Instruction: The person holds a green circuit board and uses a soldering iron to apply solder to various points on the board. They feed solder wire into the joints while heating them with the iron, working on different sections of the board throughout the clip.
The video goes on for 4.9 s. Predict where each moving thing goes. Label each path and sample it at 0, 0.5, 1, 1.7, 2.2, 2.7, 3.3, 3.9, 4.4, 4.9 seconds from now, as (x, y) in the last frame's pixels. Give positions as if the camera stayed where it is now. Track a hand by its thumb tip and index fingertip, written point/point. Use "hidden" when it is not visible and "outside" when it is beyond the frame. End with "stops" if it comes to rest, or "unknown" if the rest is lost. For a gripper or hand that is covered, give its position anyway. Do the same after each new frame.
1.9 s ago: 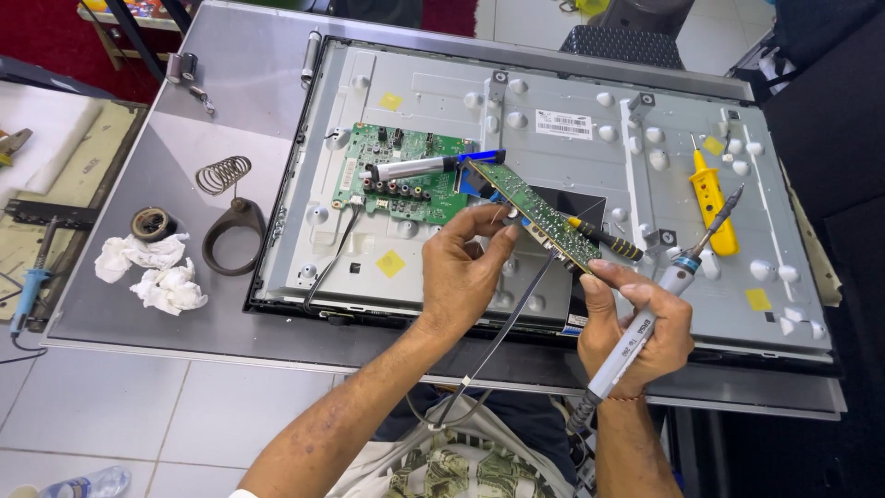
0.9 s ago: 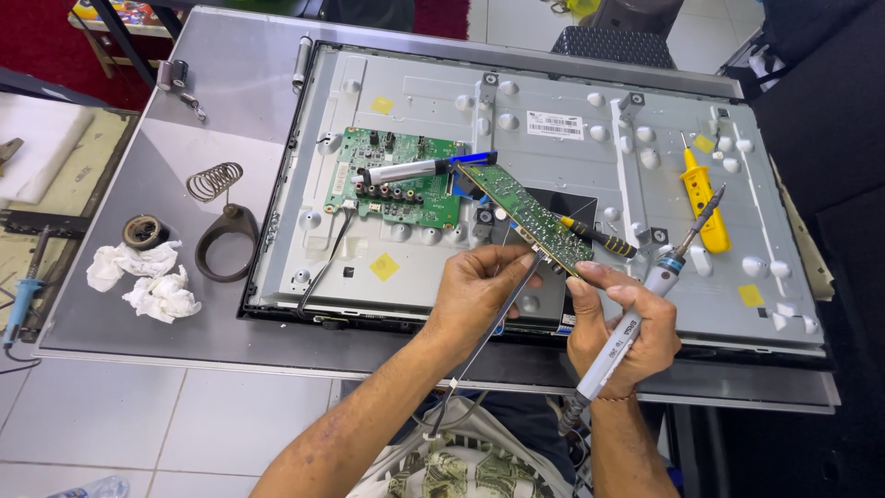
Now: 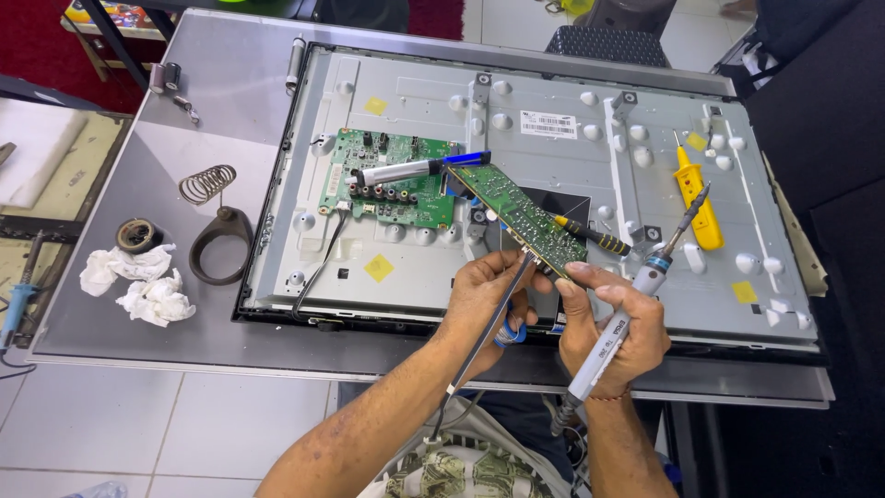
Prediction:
green circuit board with yellow component side: (516, 220) (515, 224) (536, 191) (535, 192) (528, 192) (524, 194) (535, 189) (502, 212) (500, 229) (509, 224)
grey soldering iron: (629, 303) (626, 309) (668, 272) (664, 273) (656, 278) (650, 280) (669, 271) (631, 295) (591, 327) (626, 290)
thin silver solder wire: hidden hidden (544, 249) (541, 246) hidden hidden (540, 254) (519, 275) (499, 295) (503, 296)
left hand: (536, 256)/(541, 261) (517, 265)/(530, 267) (544, 271)/(550, 256) (548, 246)/(548, 235) (567, 255)/(564, 247) (560, 242)/(562, 249) (534, 272)/(536, 259) (504, 255)/(521, 260) (491, 282)/(514, 297) (540, 306)/(544, 275)
right hand: (560, 268)/(593, 292) (555, 284)/(579, 308) (604, 239)/(641, 259) (602, 238)/(636, 262) (593, 240)/(629, 263) (586, 246)/(622, 265) (607, 233)/(639, 258) (562, 269)/(597, 294) (519, 312)/(547, 331) (566, 277)/(594, 281)

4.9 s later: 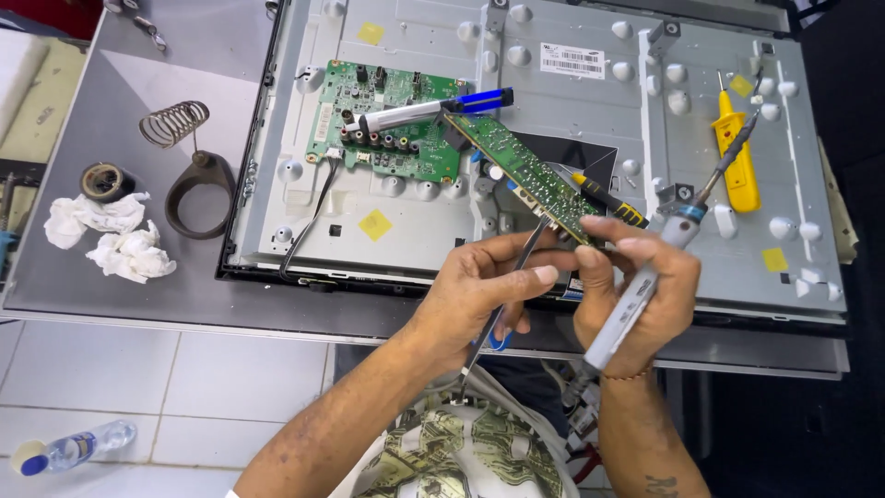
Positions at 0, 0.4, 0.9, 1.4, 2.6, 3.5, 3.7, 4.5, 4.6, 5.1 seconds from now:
grey soldering iron: (660, 260) (673, 237) (619, 284) (589, 288) (632, 380) (613, 362) stops
thin silver solder wire: (512, 261) (516, 261) (520, 262) (502, 252) (493, 266) (503, 273) stops
left hand: (556, 276)/(561, 239) (558, 283)/(575, 229) (533, 290)/(539, 262) (512, 285)/(515, 268) (481, 282)/(478, 258) (497, 281)/(494, 292) stops
right hand: (588, 242)/(620, 248) (607, 228)/(646, 225) (542, 269)/(580, 277) (517, 285)/(546, 288) (639, 394)/(639, 366) (613, 367)/(616, 345) stops

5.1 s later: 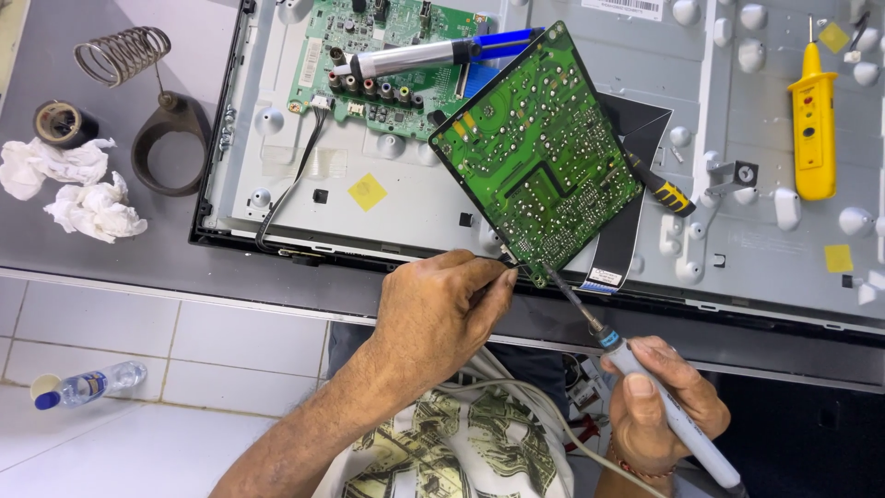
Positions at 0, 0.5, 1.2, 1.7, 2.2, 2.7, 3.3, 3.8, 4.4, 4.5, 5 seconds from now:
thin silver solder wire: (520, 266) (520, 264) (518, 267) (517, 267) (521, 262) (521, 264) (522, 264) (517, 264) (508, 259) (503, 250) (492, 233)
left hand: (512, 272)/(503, 285) (509, 273)/(502, 281) (498, 281)/(507, 285) (500, 279)/(503, 284) (509, 272)/(509, 275) (508, 272)/(508, 275) (510, 273)/(510, 276) (504, 274)/(500, 279) (495, 275)/(494, 278) (492, 267)/(495, 256) (477, 246)/(483, 244)

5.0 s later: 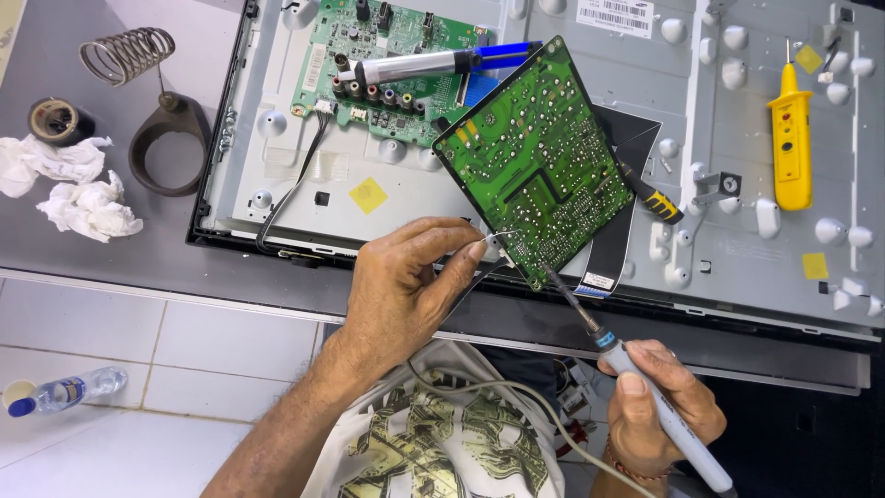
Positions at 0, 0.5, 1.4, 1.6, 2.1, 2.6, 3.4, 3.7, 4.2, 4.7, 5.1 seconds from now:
thin silver solder wire: (494, 237) (493, 236) (491, 237) (491, 236) (476, 211) (484, 197) stops
left hand: (480, 249)/(484, 247) (479, 249)/(480, 249) (477, 248)/(478, 248) (477, 249)/(478, 249) (456, 232)/(459, 251) (482, 208)/(445, 260) (491, 200)/(465, 192) (493, 205)/(463, 198) stops

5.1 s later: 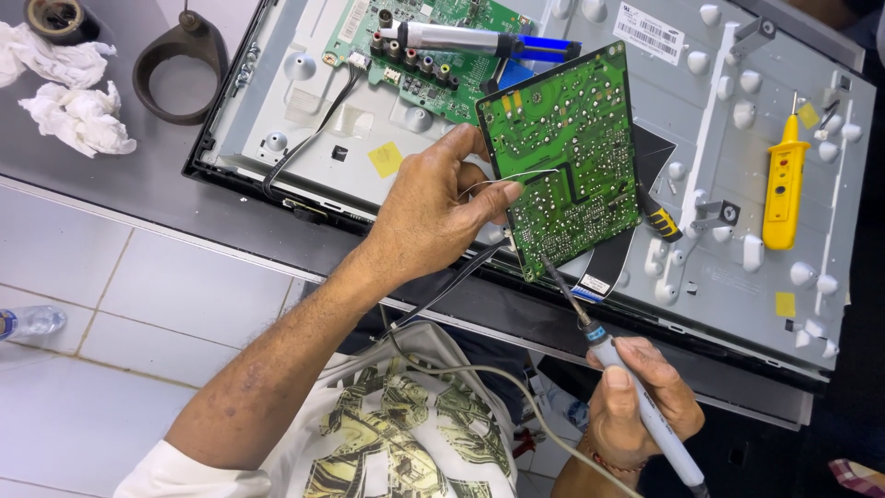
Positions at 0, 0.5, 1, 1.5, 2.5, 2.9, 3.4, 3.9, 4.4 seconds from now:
grey soldering iron: (618, 368) (625, 370) (623, 373) (625, 373) (639, 384) stops
thin silver solder wire: (516, 176) (515, 176) (514, 175) (516, 176) (517, 255) (529, 261) stops
left hand: (519, 186)/(484, 180) (517, 185)/(480, 180) (516, 185)/(484, 178) (517, 186)/(492, 177) (507, 260)/(486, 276) (521, 265)/(510, 268) stops
right hand: (615, 367)/(619, 349) (615, 366)/(628, 344) (615, 367)/(628, 345) (617, 366)/(631, 345) (630, 378)/(644, 356) (632, 377)/(648, 356) (624, 370)/(638, 349) stops

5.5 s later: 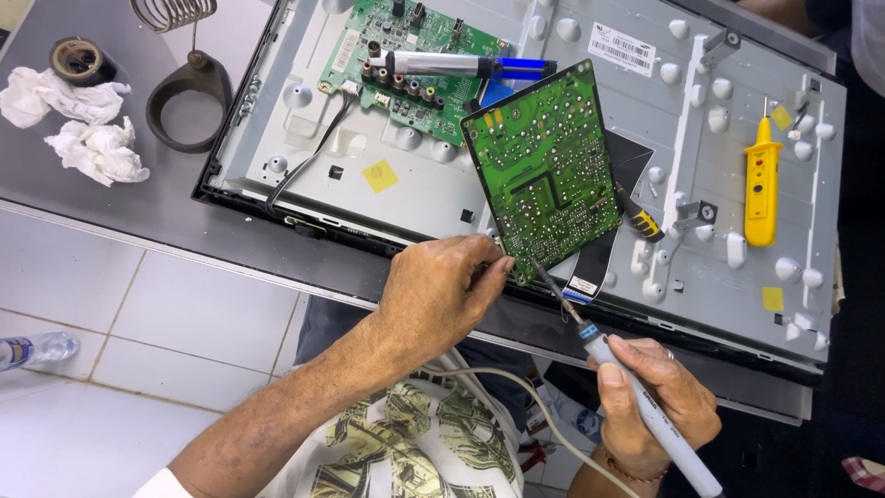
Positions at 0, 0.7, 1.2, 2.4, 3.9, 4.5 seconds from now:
grey soldering iron: (619, 373) (619, 373) (622, 373) (621, 373) (619, 374) (661, 401)
thin silver solder wire: (517, 257) (519, 256) (519, 255) (502, 204) (506, 217) (490, 202)
left hand: (508, 262)/(492, 270) (509, 261)/(493, 269) (511, 259)/(492, 271) (490, 213)/(468, 230) (493, 221)/(471, 238) (476, 212)/(478, 215)
right hand: (607, 361)/(617, 340) (607, 362)/(618, 339) (608, 361)/(621, 343) (608, 362)/(621, 342) (607, 363)/(618, 340) (658, 394)/(667, 371)

